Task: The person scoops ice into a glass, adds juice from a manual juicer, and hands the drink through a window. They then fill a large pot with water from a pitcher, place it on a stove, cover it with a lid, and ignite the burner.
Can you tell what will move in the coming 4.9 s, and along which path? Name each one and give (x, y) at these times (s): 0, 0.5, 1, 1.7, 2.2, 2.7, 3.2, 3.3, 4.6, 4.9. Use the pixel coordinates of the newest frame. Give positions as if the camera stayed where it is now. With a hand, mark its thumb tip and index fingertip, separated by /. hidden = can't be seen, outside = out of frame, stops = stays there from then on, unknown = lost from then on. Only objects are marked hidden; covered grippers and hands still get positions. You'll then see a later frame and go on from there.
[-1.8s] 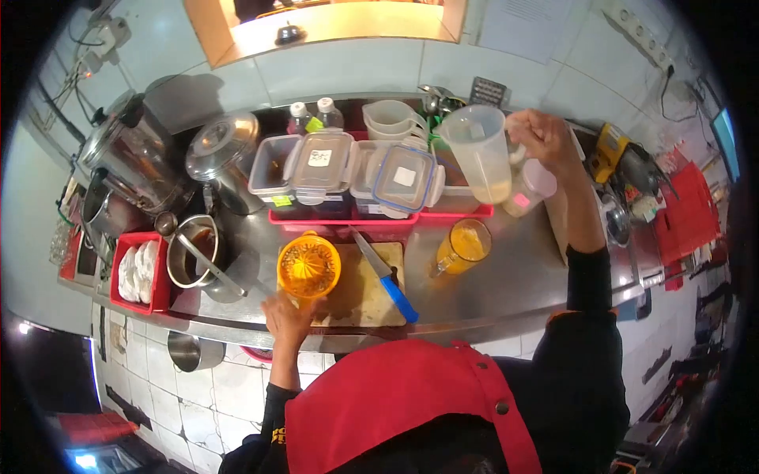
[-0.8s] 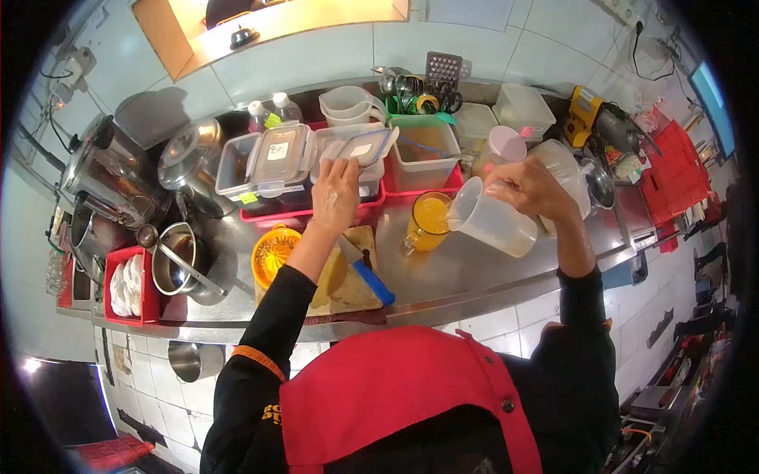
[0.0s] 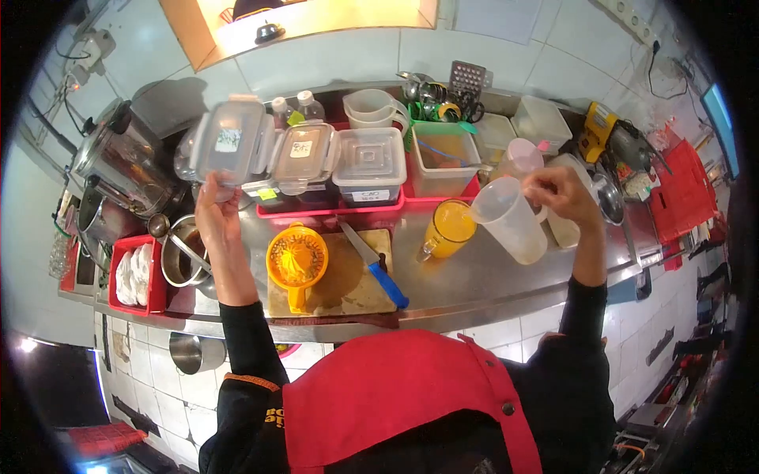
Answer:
small clear plastic measuring jug: (510, 219) (402, 67) (366, 78) (361, 93) stops
clear container lid with blue seal and white label: (230, 142) (243, 152) (258, 152) stops
long metal spoon: hidden hidden hidden hidden hidden (416, 93) (441, 59) (425, 75) (461, 195) (464, 205)
left hand: (210, 179)/(214, 174) (227, 180)/(230, 178) (237, 175)/(241, 173) (229, 187)/(245, 200) (225, 213)/(229, 213) (231, 227)/(234, 227) (238, 225)/(241, 226) (243, 224)/(245, 225) (319, 251)/(321, 251) (413, 292)/(408, 281)
right hand: (530, 190)/(530, 192) (447, 68)/(442, 70) (392, 72)/(391, 75) (397, 76)/(397, 78) (428, 100)/(428, 103) (407, 108)/(416, 108) (426, 63)/(430, 69) (423, 82)/(432, 87) (466, 199)/(470, 185) (464, 194)/(465, 192)

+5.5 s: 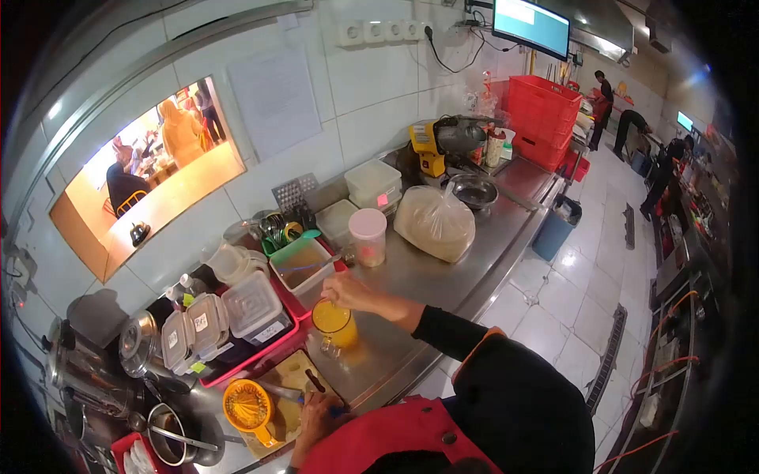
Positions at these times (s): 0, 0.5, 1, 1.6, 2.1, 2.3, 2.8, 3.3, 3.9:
glass mug of orange juice: (336, 324) (336, 324) (336, 326) (333, 327) (301, 308) (252, 264) (169, 177) (166, 182) (165, 183)
long metal spoon: (331, 307) (329, 311) (327, 310) (317, 313) (294, 275) (247, 213) (169, 134) (161, 147) (159, 150)
left hand: (348, 415)/(340, 403) (328, 348)/(315, 343) (333, 340)/(337, 346) (325, 343)/(327, 346) (279, 325)/(285, 330) (223, 279)/(231, 284) (153, 173)/(155, 183) (154, 171)/(155, 180) (146, 204)/(132, 205)
right hand: (324, 294)/(331, 292) (316, 298)/(324, 296) (314, 298)/(325, 297) (304, 297)/(312, 296) (348, 246)/(346, 243) (400, 258)/(397, 258) (425, 309)/(425, 303) stops

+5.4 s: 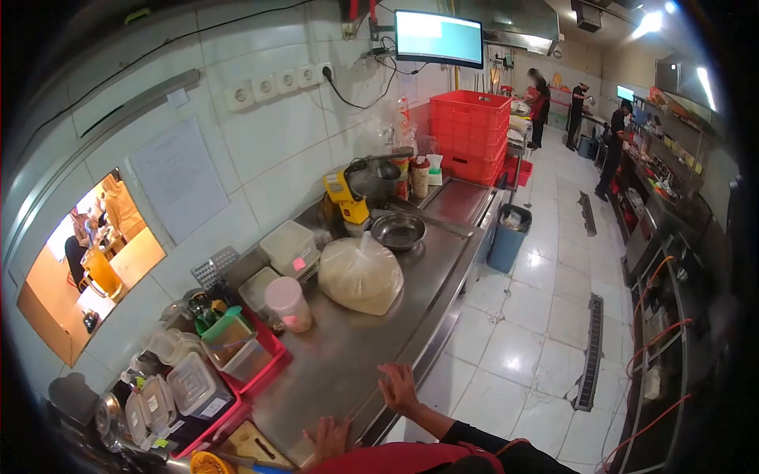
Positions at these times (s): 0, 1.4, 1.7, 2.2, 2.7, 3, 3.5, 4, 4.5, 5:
left hand: (359, 444)/(346, 423) (412, 309)/(399, 308) (424, 305)/(412, 307) (429, 355)/(419, 361) (449, 468)/outside outside outside outside outside outside
right hand: (384, 378)/(384, 367) (409, 41)/(408, 27) (405, 34)/(404, 21) (438, 163)/(437, 148) (426, 357)/(407, 346) (404, 422)/(377, 423) (268, 455)/(240, 447) (230, 449)/(211, 434) outside outside

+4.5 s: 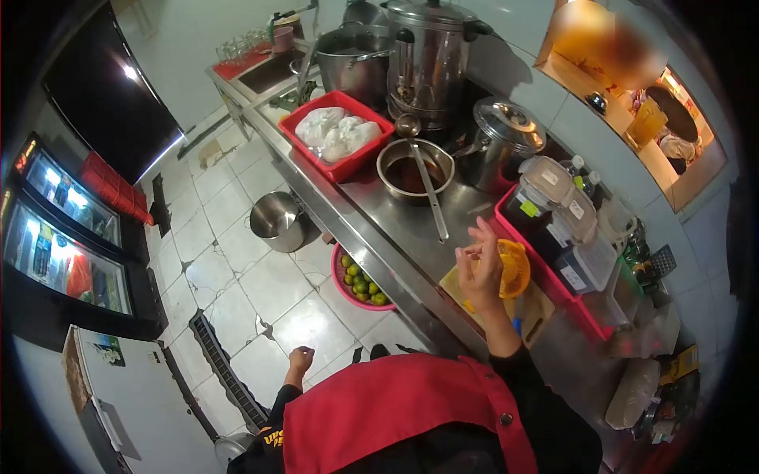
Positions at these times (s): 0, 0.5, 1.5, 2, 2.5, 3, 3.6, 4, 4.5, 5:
left hand: (313, 351)/(312, 353) (309, 374)/(307, 377) (215, 312)/(217, 315) (223, 262)/(222, 265) (224, 214)/(225, 218) (204, 225)/(204, 230) (221, 223)/(221, 226) (220, 235)/(219, 241) (219, 237)/(220, 241) (209, 281)/(209, 290)
right hand: (465, 250)/(483, 221) (417, 220)/(419, 201) (261, 130)/(259, 121) (257, 87)/(258, 80) (247, 109)/(249, 101) (258, 71)/(262, 63) outside outside (233, 75)/(232, 70) (287, 168)/(288, 163)

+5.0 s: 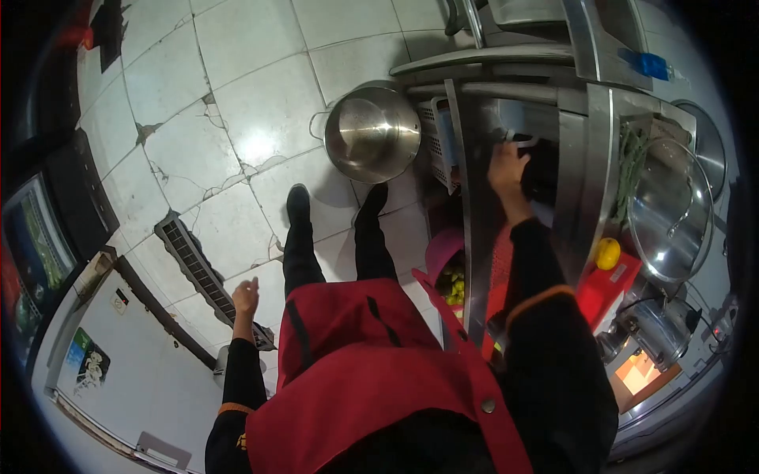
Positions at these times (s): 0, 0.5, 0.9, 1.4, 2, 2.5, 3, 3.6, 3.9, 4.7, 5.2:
large translucent plastic pitcher: (512, 124) (513, 128) (556, 263) hidden (698, 280) (689, 268) (688, 260) (707, 323) (714, 354) (688, 383) (518, 215)
left hand: (255, 277)/(255, 289) (269, 254)/(268, 258) (251, 250)/(249, 253) (312, 204)/(308, 204) (311, 220)/(305, 220) (344, 234)/(334, 235) (313, 224)/(307, 217) (371, 244)/(357, 241) (365, 244)/(353, 242) (276, 223)/(258, 220) (299, 162)/(283, 165)
right hand: (496, 160)/(502, 148) (474, 144)/(487, 141) (621, 266)/(594, 260) unknown

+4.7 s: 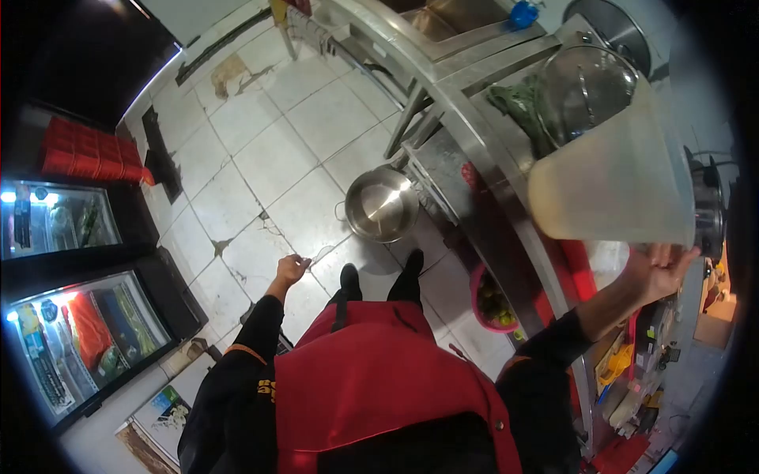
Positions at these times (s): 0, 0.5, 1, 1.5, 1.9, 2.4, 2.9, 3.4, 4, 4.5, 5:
large translucent plastic pitcher: (614, 178) (426, 192) (400, 217) (403, 221) (399, 218) (437, 187) (452, 162) (443, 163) (443, 163) (443, 163) hidden
large steel stockpot: (382, 204) (382, 204) (382, 204) (381, 205) (385, 208) (384, 211) (383, 211) (371, 217) (318, 239) (300, 199) (271, 44)
left hand: (311, 261)/(302, 264) (325, 232)/(318, 239) (343, 209)/(330, 210) (351, 205)/(341, 201) (355, 220)/(350, 226) (363, 228)/(360, 233) (352, 223)/(356, 231) (356, 216)/(358, 224) (289, 219)/(297, 232) (228, 198)/(247, 206) outside
right hand: (695, 254)/(675, 256) (491, 219)/(481, 214) (422, 226)/(428, 234) (417, 231)/(425, 240) (415, 238)/(423, 244) (475, 212)/(475, 224) (487, 192)/(487, 187) (408, 239)/(409, 243) (334, 259)/(329, 256) (330, 271)/(329, 268) (377, 84)/(378, 84)

